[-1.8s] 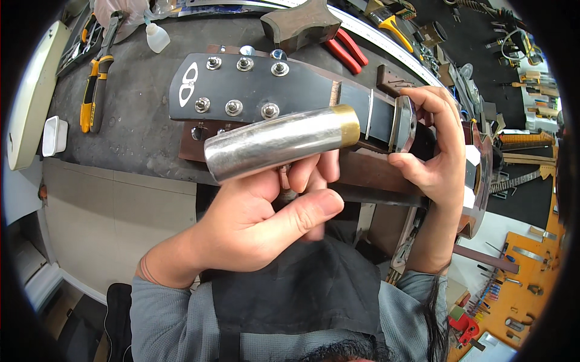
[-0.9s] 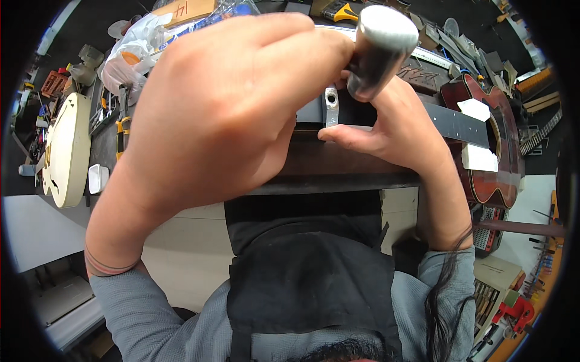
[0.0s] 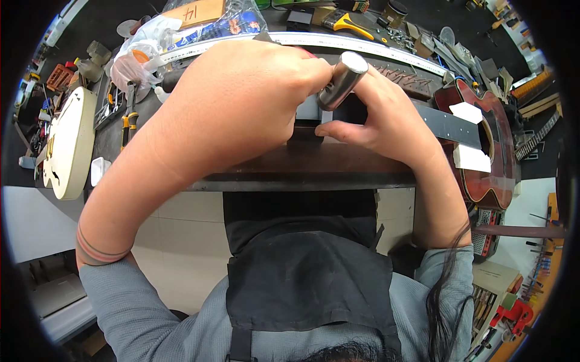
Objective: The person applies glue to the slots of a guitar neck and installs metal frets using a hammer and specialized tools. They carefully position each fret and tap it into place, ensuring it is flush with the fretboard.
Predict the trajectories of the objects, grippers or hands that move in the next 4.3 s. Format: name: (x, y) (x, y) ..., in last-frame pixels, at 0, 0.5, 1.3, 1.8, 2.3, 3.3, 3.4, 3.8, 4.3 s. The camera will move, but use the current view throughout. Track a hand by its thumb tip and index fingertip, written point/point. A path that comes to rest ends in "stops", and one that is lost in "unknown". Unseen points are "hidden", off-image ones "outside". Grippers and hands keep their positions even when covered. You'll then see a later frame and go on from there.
brass-faced steel hammer with black grip: (341, 81) (334, 89) (333, 73) (332, 61) (333, 78) (342, 72) (343, 72) (337, 77) hidden
metal fret-setting caul: (326, 110) (325, 110) (329, 87) (334, 91) (342, 107) (323, 99) (323, 110) (326, 109) (320, 99)
left hand: (286, 89)/(303, 81) (296, 84)/(309, 82) (292, 28)/(302, 32) (298, 58)/(298, 65) (304, 96)/(294, 88) (299, 21)/outside (287, 56)/(323, 47) (265, 70)/(309, 56) (236, 20)/outside
right hand: (330, 127)/(321, 63) (329, 127)/(327, 73) (330, 105)/(335, 77) (338, 112)/(335, 67) (343, 119)/(338, 77) (326, 124)/(325, 78) (327, 126)/(326, 79) (328, 125)/(329, 77) (324, 125)/(324, 79)

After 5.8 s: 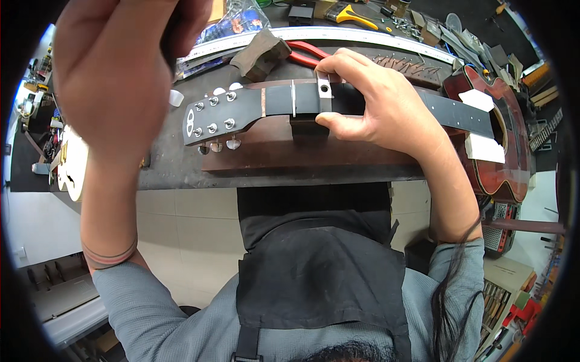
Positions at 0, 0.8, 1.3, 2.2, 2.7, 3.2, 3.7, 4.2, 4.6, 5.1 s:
brass-faced steel hammer with black grip: (174, 36) (162, 127) (163, 145) (183, 141) (174, 129) hidden hidden hidden hidden (148, 143)
metal fret-setting caul: (324, 91) (328, 82) (376, 158) (360, 150) (352, 146) hidden hidden hidden (341, 145) (354, 158)
left hand: (200, 28)/(232, 6) (151, 25)/outside (156, 157)/(157, 142) (171, 152)/(172, 141) (170, 149)/(170, 138) (170, 156)/(163, 144) (163, 159)/(155, 150) (160, 164)/(156, 155) (167, 152)/(164, 144) (150, 157)/(146, 151)
right hand: (329, 118)/(328, 72) (334, 105)/(335, 62) (376, 179)/(380, 137) (371, 165)/(376, 128) (368, 161)/(377, 129) (369, 167)/(371, 148) (366, 169)/(368, 148) (360, 169)/(363, 144) (357, 154)/(352, 129) (365, 168)/(365, 149)

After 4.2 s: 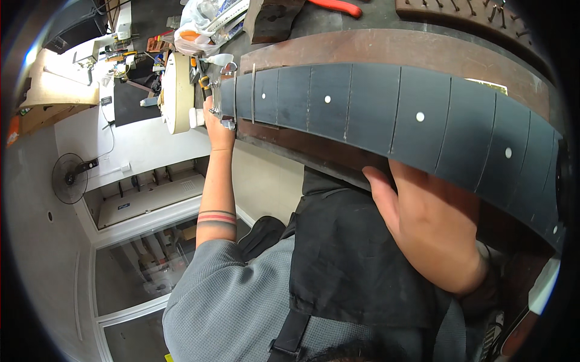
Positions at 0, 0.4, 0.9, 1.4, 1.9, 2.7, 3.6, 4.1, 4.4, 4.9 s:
brass-faced steel hammer with black grip: hidden hidden (207, 102) (235, 177) (260, 198) (264, 227) (120, 96) (154, 87) (199, 88) (137, 75)
metal fret-setting caul: hidden (369, 135) (373, 164) (266, 207) (284, 230) (283, 261) (288, 83) (316, 105) (293, 109) (297, 91)
left hand: (231, 111)/(227, 104) (230, 105)/(226, 97) (211, 113)/(206, 109) (244, 206)/(264, 205) (262, 221)/(289, 224) (268, 252)/(298, 250) (141, 106)/(120, 92) (192, 88)/(181, 75) (206, 98)/(201, 82) (153, 98)/(132, 77)
right hand: (382, 181)/(391, 148) (390, 155)/(380, 118) (378, 187)/(378, 162) (272, 225)/(239, 203) (285, 246)/(263, 227) (280, 276)/(265, 250) (296, 124)/(246, 61) (314, 134)/(275, 50) (295, 128)/(248, 52) (292, 139)/(288, 63)

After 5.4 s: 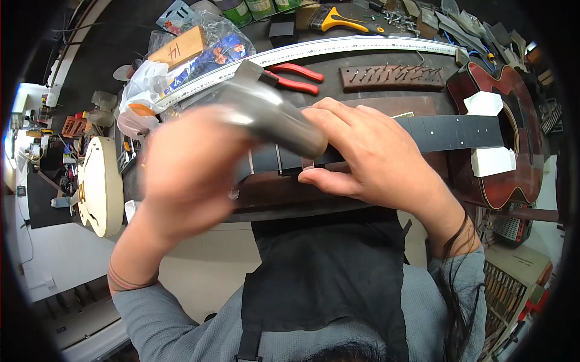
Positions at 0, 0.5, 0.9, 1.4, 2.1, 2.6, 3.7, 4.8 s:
brass-faced steel hammer with black grip: (270, 118) (268, 106) (195, 79) (199, 66) (175, 175) (186, 173) (177, 188) (177, 188)
metal fret-setting caul: (307, 159) (311, 150) (309, 144) (304, 146) (365, 189) (345, 179) (355, 172) (355, 172)
red-brown acoustic guitar: (433, 133) (433, 133) (433, 133) (433, 133) (433, 133) (433, 133) (433, 133) (439, 113)
left hand: (240, 156)/(257, 110) (221, 148)/(253, 110) (169, 150)/(181, 91) (185, 106)/(196, 72) (170, 185)/(168, 175) (175, 184)/(175, 175) (172, 203)/(158, 184) (194, 155)/(196, 104)
right hand: (312, 179)/(309, 120) (319, 174)/(315, 120) (319, 173)/(313, 122) (318, 171)/(313, 121) (382, 207)/(387, 170) (365, 195)/(375, 152) (394, 162)/(400, 148) (393, 149)/(397, 132)

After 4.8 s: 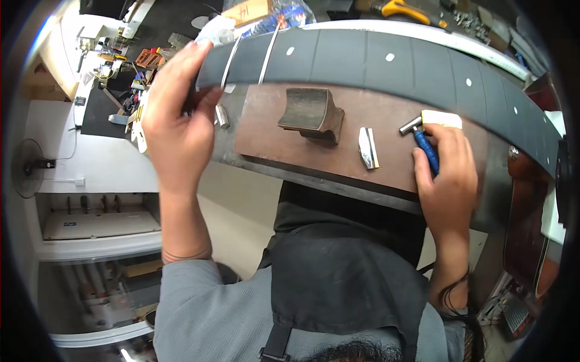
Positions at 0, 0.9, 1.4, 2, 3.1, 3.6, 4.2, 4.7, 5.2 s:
brass-faced steel hammer with black grip: (221, 116) (221, 116) (221, 116) (221, 116) (188, 120) (319, 97) (326, 102) (283, 10) (315, 11)
small blue-handled hammer: (423, 145) (423, 145) (427, 135) (402, 188) (310, 112) hidden hidden (312, 86) (327, 121)
red-brown acoustic guitar: (453, 80) hidden hidden (470, 132) (459, 122) stops
right hand: (427, 150)/(434, 129) (424, 145)/(433, 124) (431, 142)/(437, 125) (414, 201)/(405, 189) (349, 128)/(333, 109) (333, 127)/(322, 105) (339, 132)/(324, 104) (346, 107)/(337, 85) (349, 144)/(357, 120)

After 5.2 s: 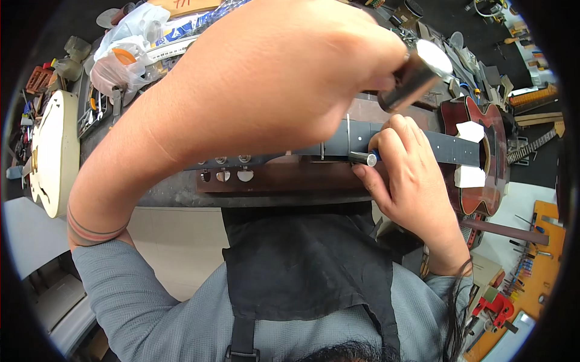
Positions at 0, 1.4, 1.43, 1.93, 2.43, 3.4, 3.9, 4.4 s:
brass-faced steel hammer with black grip: (415, 76) (450, 87) (450, 88) (403, 91) (432, 82) (274, 19) (162, 144) (164, 131)
small blue-handled hammer: (367, 157) hidden hidden hidden hidden (377, 93) (389, 189) hidden
left hand: (361, 91)/(391, 79) (353, 110)/(348, 89) (354, 107)/(349, 87) (348, 107)/(354, 86) (361, 126)/(351, 111) (196, 60)/(230, 22) (151, 154)/(153, 145) (203, 182)/(166, 140)
right hand: (367, 169)/(384, 152) (365, 175)/(374, 138) (366, 174)/(375, 139) (371, 168)/(381, 123) (369, 169)/(370, 118) (368, 151)/(383, 89) (382, 201)/(383, 186) (387, 165)/(389, 147)

